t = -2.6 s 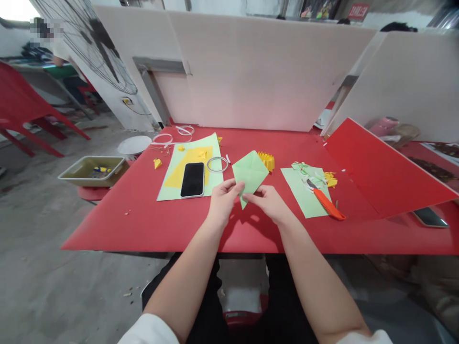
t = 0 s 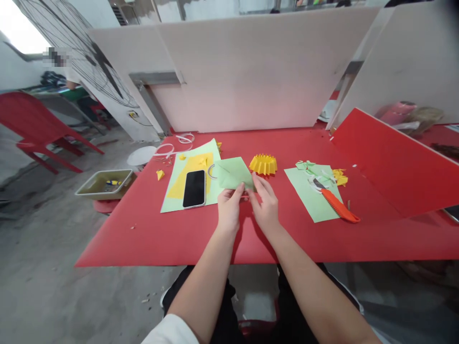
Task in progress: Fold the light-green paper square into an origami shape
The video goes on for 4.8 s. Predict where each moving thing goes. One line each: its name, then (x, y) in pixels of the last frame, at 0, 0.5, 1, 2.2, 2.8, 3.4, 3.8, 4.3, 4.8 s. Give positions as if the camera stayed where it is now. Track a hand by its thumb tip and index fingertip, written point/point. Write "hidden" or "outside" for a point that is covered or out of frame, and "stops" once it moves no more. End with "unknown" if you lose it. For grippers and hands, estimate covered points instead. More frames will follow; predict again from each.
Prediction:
light-green folded origami paper: (234, 174) (235, 174) (234, 175) (232, 174) (239, 186) (243, 182) (235, 179) (231, 176) (259, 174)
left hand: (245, 184)/(245, 186) (247, 185)/(246, 186) (238, 182)/(239, 184) (240, 182)/(239, 181) (242, 183)/(238, 184) (242, 182)/(242, 180) (233, 179)/(233, 178) (232, 180)/(233, 181) (260, 195)/(261, 203)
right hand: (251, 191)/(252, 172) (255, 190)/(251, 186) (245, 195)/(241, 183) (240, 201)/(246, 206) (239, 202)/(237, 200) (244, 198)/(242, 195) (239, 205)/(239, 206) (238, 207)/(249, 213) (266, 178)/(270, 190)

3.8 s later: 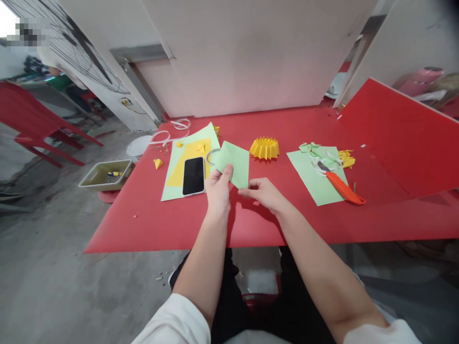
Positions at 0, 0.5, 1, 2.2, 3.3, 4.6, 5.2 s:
light-green folded origami paper: (234, 163) (229, 161) (258, 158) (257, 167) (246, 163) (239, 182) (240, 188)
left hand: (231, 164)/(231, 163) (231, 165)/(231, 166) (260, 179)/(262, 188) (252, 174)/(251, 185) (238, 165)/(242, 168) (239, 172)/(241, 160) (244, 176)/(244, 162)
right hand: (238, 191)/(239, 192) (237, 192)/(249, 198) (267, 161)/(271, 174) (259, 167)/(257, 166) (261, 164)/(258, 167) (250, 179)/(249, 161) (251, 180)/(245, 164)

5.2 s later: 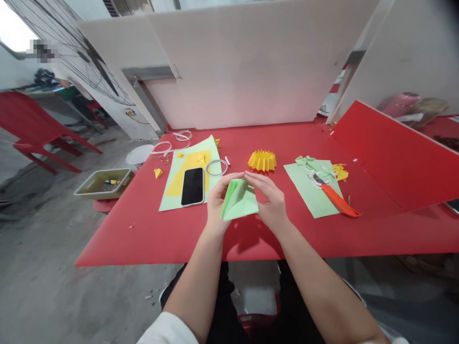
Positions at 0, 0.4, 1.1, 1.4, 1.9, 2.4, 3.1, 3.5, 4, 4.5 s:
light-green folded origami paper: (240, 200) (239, 202) (253, 171) (257, 168) (253, 186) (260, 177) (262, 189) (262, 188) (252, 174) (254, 187)
left hand: (243, 188)/(243, 175) (245, 192)/(239, 178) (238, 184)/(240, 175) (259, 192)/(253, 176) (250, 190)/(247, 187) (255, 193)/(231, 162) (253, 202)/(243, 168) (253, 200)/(244, 169) (248, 189)/(232, 165) (251, 195)/(232, 173)
right hand: (250, 192)/(244, 177) (248, 194)/(247, 191) (256, 181)/(256, 173) (255, 181)/(257, 174) (253, 189)/(254, 183) (255, 185)/(256, 179) (274, 172)/(276, 174) (279, 171)/(280, 173) (263, 178)/(268, 166) (262, 186)/(265, 173)

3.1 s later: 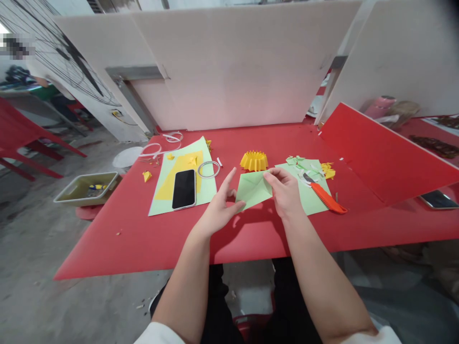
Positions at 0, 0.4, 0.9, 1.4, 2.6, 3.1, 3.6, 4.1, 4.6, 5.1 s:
light-green folded origami paper: (253, 189) (253, 188) (243, 175) (246, 188) (241, 205) (242, 207) (242, 202) (250, 205) (252, 203) (250, 209)
left hand: (244, 203)/(235, 169) (244, 201)/(236, 170) (239, 190)/(224, 166) (242, 196)/(224, 175) (265, 263)/(256, 218) (252, 245)/(253, 220) (260, 212)/(254, 194) (252, 209)/(254, 196) (253, 210)/(255, 200) (255, 199)/(257, 188)
right hand: (265, 173)/(267, 174) (269, 171)/(270, 173) (254, 179)/(259, 167) (253, 186)/(257, 173) (253, 209)/(243, 199) (248, 216)/(242, 199) (249, 215)/(244, 196) (249, 241)/(245, 224) (252, 244)/(246, 228) (253, 242)/(246, 232)

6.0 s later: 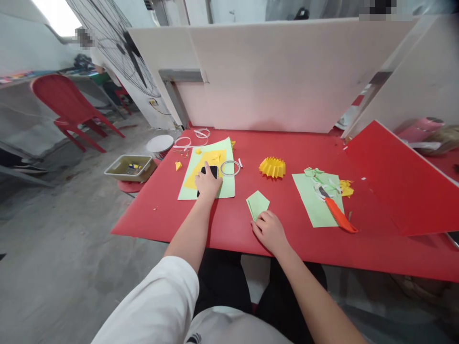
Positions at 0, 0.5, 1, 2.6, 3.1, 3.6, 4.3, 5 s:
left hand: (220, 177)/(204, 162) (212, 198)/(203, 186) (214, 189)/(207, 179) unknown

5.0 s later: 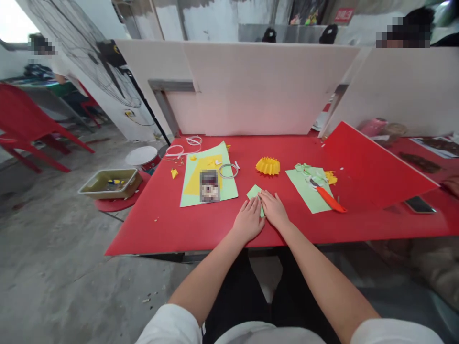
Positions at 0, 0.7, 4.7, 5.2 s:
left hand: (265, 215)/(262, 199) (261, 199)/(266, 190) (271, 205)/(268, 192) (273, 206)/(269, 192)

